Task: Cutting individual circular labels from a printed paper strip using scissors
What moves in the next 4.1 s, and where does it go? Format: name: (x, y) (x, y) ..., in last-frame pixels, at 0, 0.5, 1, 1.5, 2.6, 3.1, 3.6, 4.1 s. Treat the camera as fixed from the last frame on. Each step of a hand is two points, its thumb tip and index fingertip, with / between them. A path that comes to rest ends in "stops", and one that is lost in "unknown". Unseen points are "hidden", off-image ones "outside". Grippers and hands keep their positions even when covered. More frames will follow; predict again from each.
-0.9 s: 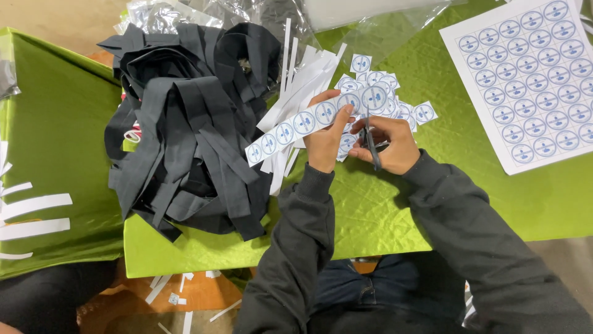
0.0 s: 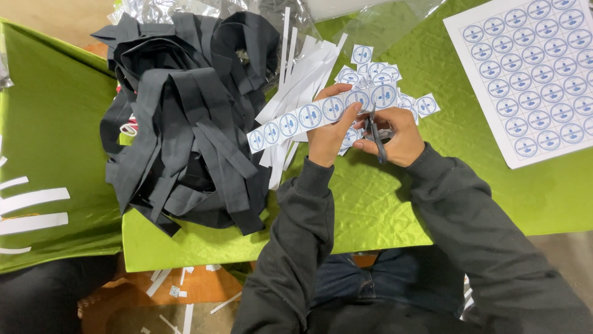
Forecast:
dark-handled scissors: (375, 133) (374, 130) (373, 129) (373, 129) (418, 94) (374, 131) stops
right hand: (354, 144)/(360, 121) (356, 144)/(362, 125) (353, 144)/(364, 128) (352, 144)/(365, 131) (389, 99)/(403, 95) (353, 142)/(358, 119) (356, 139)/(361, 117) (355, 141)/(365, 127)

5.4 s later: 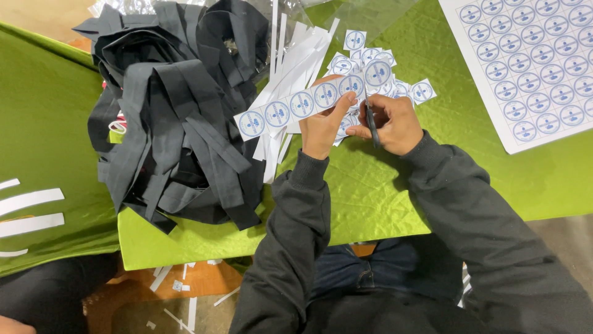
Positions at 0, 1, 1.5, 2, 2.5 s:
paper strip of blue circular labels: (301, 105) (312, 89) (330, 92) stops
left hand: (357, 92)/(350, 84) (330, 78)/(335, 85) (346, 92)/(336, 79) (348, 92)/(340, 79) (346, 91)/(348, 91)
right hand: (350, 130)/(364, 118) (344, 131)/(350, 107) (348, 131)/(353, 105) (348, 132)/(353, 104) (346, 132)/(351, 111)

